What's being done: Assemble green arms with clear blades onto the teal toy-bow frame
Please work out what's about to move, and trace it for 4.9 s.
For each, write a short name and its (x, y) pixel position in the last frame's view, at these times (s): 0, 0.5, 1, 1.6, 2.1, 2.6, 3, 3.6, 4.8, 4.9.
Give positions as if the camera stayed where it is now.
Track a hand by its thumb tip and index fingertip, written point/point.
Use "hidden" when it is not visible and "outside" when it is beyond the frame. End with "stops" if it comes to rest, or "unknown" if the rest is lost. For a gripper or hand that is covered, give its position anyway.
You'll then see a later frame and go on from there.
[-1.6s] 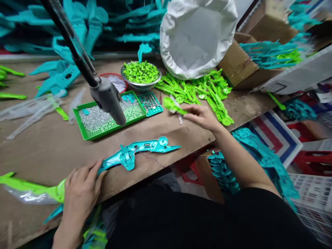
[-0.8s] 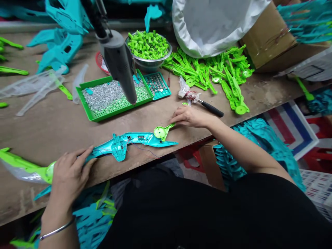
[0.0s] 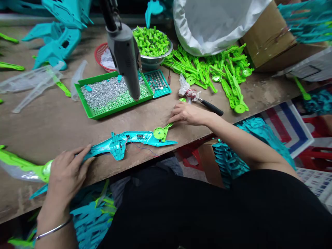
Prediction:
teal toy-bow frame: (117, 145) (117, 144) (116, 144) (106, 145) (93, 147) stops
green arm base with round hub: (171, 123) (170, 121) (168, 122) (168, 122) (168, 122) (156, 129) (156, 131) (155, 132) (158, 127) (158, 128)
thin purple wire: (145, 149) (145, 149) (148, 152) (145, 171) (136, 144) (138, 153) (135, 158) (135, 162) stops
left hand: (92, 156)/(91, 145) (92, 156)/(88, 145) (92, 156)/(91, 142) (82, 155)/(81, 143) unknown
right hand: (173, 123)/(167, 124) (175, 132)/(167, 133) (169, 150)/(164, 145) (171, 166)/(167, 168) (157, 124)/(158, 122) (155, 126)/(154, 123) (155, 127)/(152, 125) (156, 128)/(151, 129) (164, 133)/(154, 131) (165, 134)/(154, 131)

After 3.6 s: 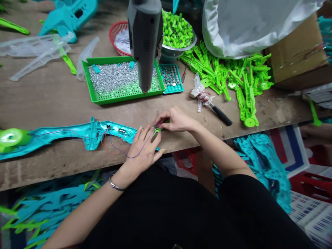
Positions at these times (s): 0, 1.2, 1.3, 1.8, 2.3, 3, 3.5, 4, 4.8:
green arm base with round hub: (159, 129) (163, 126) (162, 126) (158, 129) (163, 128) (163, 128) (169, 122) stops
thin purple wire: (133, 157) (133, 157) (132, 158) (150, 129) (117, 147) (117, 148) (116, 147) stops
left hand: (163, 148)/(161, 133) (156, 158)/(163, 143) (154, 172)/(165, 157) (149, 130)/(149, 127) (156, 135)/(161, 127) (155, 138)/(161, 128) (156, 139)/(160, 138) (160, 138)/(162, 139) (160, 139)/(161, 137)
right hand: (161, 126)/(155, 126) (168, 132)/(158, 129) (169, 134)/(158, 129) (157, 126)/(157, 109) (161, 132)/(159, 120) (164, 124)/(165, 126) (174, 122)/(171, 122) (175, 119)/(172, 117) (176, 119)/(173, 120)

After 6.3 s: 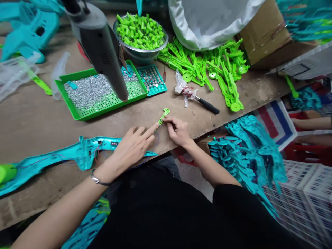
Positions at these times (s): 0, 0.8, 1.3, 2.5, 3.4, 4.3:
green arm base with round hub: (160, 123) (155, 132) (152, 135) (153, 135) (155, 131) (155, 129)
thin purple wire: (108, 161) (111, 166) (106, 163) (106, 167) (131, 145) (120, 146)
left hand: (149, 141)/(151, 139) (148, 146)/(150, 139) (140, 145)/(140, 144) (139, 140)/(138, 144) (131, 146)/(130, 146) (120, 145)/(120, 147)
right hand: (168, 124)/(162, 122) (162, 133)/(153, 131) (151, 133)/(149, 135) (147, 137)/(150, 137) (146, 140)/(139, 142) (134, 149)/(127, 146)

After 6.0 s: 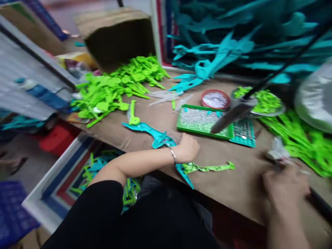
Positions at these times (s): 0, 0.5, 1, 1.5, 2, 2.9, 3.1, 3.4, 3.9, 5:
clear plastic blade: hidden hidden (292, 158) (228, 180) (212, 173) (211, 173) stops
left hand: (192, 147)/(191, 151) (188, 162)/(193, 161) (167, 179)/(175, 168) (190, 188)/(195, 163) (191, 186)/(193, 159) (191, 185)/(193, 159) (191, 185)/(193, 159) (191, 185)/(193, 160) (188, 182)/(198, 169) unknown
right hand: (273, 166)/(282, 156) (265, 160)/(286, 149) (301, 161)/(316, 155) (245, 177)/(246, 178) (223, 170)/(227, 170) (219, 167)/(227, 171) (219, 168)/(227, 172) (217, 167)/(227, 173) (214, 167)/(225, 174) (227, 166)/(233, 173)

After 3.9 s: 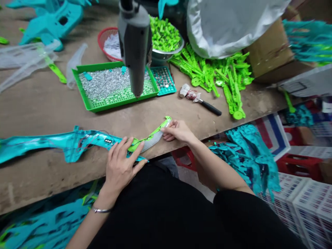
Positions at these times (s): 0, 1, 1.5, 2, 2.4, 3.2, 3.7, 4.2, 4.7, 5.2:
green arm cover with round hub: hidden hidden (242, 106) (209, 123) (164, 146) (166, 148) (175, 121) (189, 84) (191, 93) (193, 107)
right hand: (157, 129)/(167, 128) (166, 120)/(172, 122) (241, 92)/(246, 89) unknown

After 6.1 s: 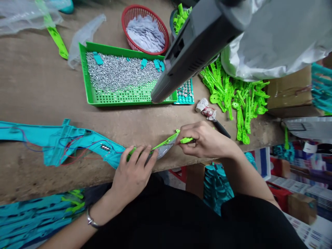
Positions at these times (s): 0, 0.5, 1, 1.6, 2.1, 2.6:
green arm cover with round hub: (187, 140) (187, 128) (186, 147) (182, 147) (174, 152) (175, 147)
thin red-handled pick tool: (175, 143) (175, 141) (173, 147) (169, 151) (165, 151) (165, 150)
right hand: (183, 144)/(178, 147) (183, 141)/(178, 143) (180, 151)/(175, 152) (177, 153)/(172, 154) (173, 155)/(168, 158) (170, 152)/(168, 153)

